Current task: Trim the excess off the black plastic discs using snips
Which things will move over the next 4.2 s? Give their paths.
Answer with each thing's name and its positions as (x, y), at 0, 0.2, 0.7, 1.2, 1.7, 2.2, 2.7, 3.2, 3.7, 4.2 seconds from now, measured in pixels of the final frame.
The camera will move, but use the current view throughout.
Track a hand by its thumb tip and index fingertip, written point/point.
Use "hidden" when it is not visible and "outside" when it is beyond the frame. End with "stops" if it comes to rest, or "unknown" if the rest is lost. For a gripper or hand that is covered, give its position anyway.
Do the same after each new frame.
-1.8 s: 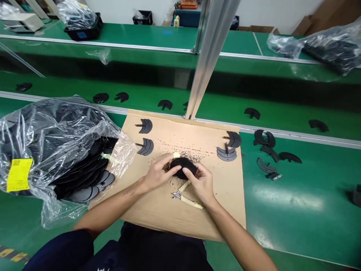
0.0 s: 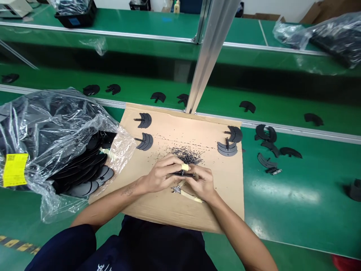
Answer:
snips with pale yellow handles: (183, 191) (183, 191) (184, 189) (202, 170) (190, 169) (190, 166) (194, 171) (199, 171) (194, 171) (193, 171)
black plastic oval disc: (184, 173) (182, 168) (159, 163) (167, 162) (169, 164) (173, 161) (176, 165) (179, 166) (178, 169) (178, 169)
left hand: (186, 176)/(191, 167) (183, 170)/(187, 163) (163, 157)/(165, 153) (175, 165)/(176, 158) (175, 168)/(177, 161) (177, 166)/(178, 158) (177, 165)/(174, 160) (175, 167)/(181, 161) stops
right hand: (181, 173)/(184, 176) (181, 169)/(182, 165) (188, 196)/(183, 177) (198, 170)/(192, 155) (187, 171)/(184, 157) (185, 167)/(185, 158) (186, 169)/(187, 162) (194, 169)/(191, 160) (192, 168)/(188, 159) (192, 167)/(187, 160)

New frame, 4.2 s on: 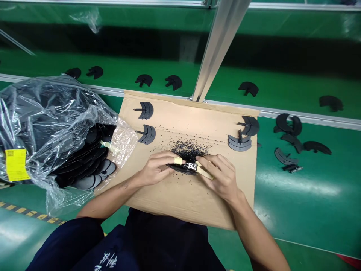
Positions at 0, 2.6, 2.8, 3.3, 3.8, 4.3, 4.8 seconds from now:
snips with pale yellow handles: (200, 169) hidden hidden (224, 201) stops
black plastic oval disc: (183, 169) (64, 46) (14, 64) stops
left hand: (178, 166)/(185, 161) (85, 47)/(89, 46) (122, 92)/(128, 93) (166, 128)/(166, 128) (169, 120)/(171, 121) (170, 121)/(174, 122) (170, 122)/(174, 123)

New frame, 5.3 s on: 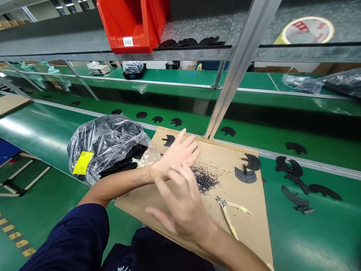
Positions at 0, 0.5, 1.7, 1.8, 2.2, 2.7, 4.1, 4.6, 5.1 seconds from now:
curved black plastic piece: hidden hidden hidden hidden (193, 162) (203, 179) (205, 176) (203, 176) (198, 180)
left hand: (191, 150)/(193, 152) (190, 150)/(191, 153) (189, 153)/(190, 155) (189, 153)/(190, 156) (190, 160)/(191, 161) (156, 167)/(155, 165) (187, 171)/(189, 169) (189, 172)/(189, 167) (191, 176)/(191, 169)
right hand: (144, 210)/(152, 182) (144, 214)/(152, 184) (146, 214)/(153, 185) (145, 217)/(152, 187) (168, 200)/(169, 179) (195, 182)/(195, 185) (199, 176)/(198, 172) (200, 176)/(197, 172) (195, 181)/(194, 181)

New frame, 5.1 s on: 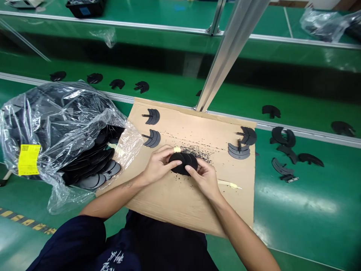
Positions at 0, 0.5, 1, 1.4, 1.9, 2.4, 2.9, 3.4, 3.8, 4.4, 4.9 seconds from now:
black plastic oval disc: (179, 163) (180, 165) (184, 169) (181, 161) (179, 162) (180, 161) (180, 162) (180, 166) (181, 167) (182, 171) (182, 170)
left hand: (182, 160)/(182, 150) (183, 163)/(185, 150) (180, 167)/(186, 168) (182, 167)/(182, 162) (183, 168)/(181, 161) (183, 167)/(180, 161) (183, 167)/(181, 160) (180, 163)/(180, 164) (180, 166)/(182, 166) (177, 167)/(184, 171) (177, 169)/(188, 170)
right hand: (185, 166)/(185, 163) (183, 166)/(188, 167) (188, 164)/(190, 156) (185, 168)/(187, 163) (184, 168)/(187, 169) (183, 169)/(187, 172) (183, 170)/(184, 169) (184, 172)/(183, 169) (184, 173)/(184, 169) (197, 170)/(187, 165) (197, 169)/(187, 163)

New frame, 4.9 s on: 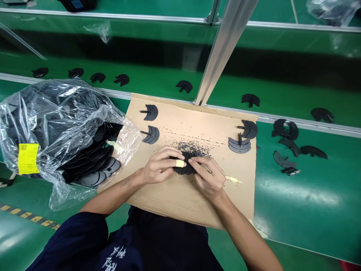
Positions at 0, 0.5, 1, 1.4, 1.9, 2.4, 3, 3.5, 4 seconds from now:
snips with pale yellow handles: (230, 179) (230, 179) (230, 179) (230, 179) (230, 179) (230, 179) (230, 179) (230, 179) (217, 184)
curved black plastic piece: (187, 163) (185, 163) (184, 160) (183, 161) (183, 160) (182, 160) (181, 162) (183, 161) (178, 151)
black plastic oval disc: (182, 165) (179, 163) (179, 158) (178, 160) (177, 160) (176, 160) (175, 163) (176, 161) (172, 151)
left hand: (176, 164)/(187, 165) (181, 167)/(184, 156) (183, 165)/(183, 151) (182, 166)/(183, 156) (181, 166)/(182, 155) (180, 165)/(182, 156) (183, 169)/(184, 159) (182, 170)/(183, 155) (177, 152)/(177, 144)
right hand: (196, 164)/(186, 158) (190, 164)/(185, 158) (188, 162)/(187, 164) (185, 163)/(184, 165) (185, 162)/(184, 167) (184, 163)/(182, 166) (184, 162)/(180, 160) (183, 165)/(182, 166) (217, 187)/(220, 170)

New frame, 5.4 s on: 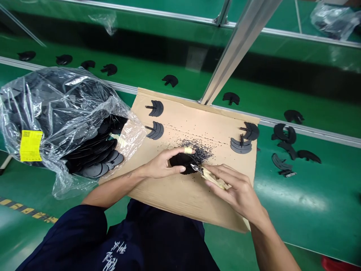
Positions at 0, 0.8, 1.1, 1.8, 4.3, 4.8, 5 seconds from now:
snips with pale yellow handles: (210, 177) (193, 167) (192, 165) (190, 165) hidden hidden (193, 168)
curved black plastic piece: (186, 163) (187, 149) (187, 147) (189, 148) (133, 70) stops
black plastic oval disc: (180, 163) (179, 146) (179, 145) (179, 147) (130, 71) stops
left hand: (186, 169)/(195, 151) (181, 147)/(177, 135) (182, 147)/(172, 139) (184, 150)/(172, 141) unknown
right hand: (207, 180)/(200, 165) (192, 171)/(192, 161) (191, 169)/(191, 159) (189, 169)/(190, 159) unknown

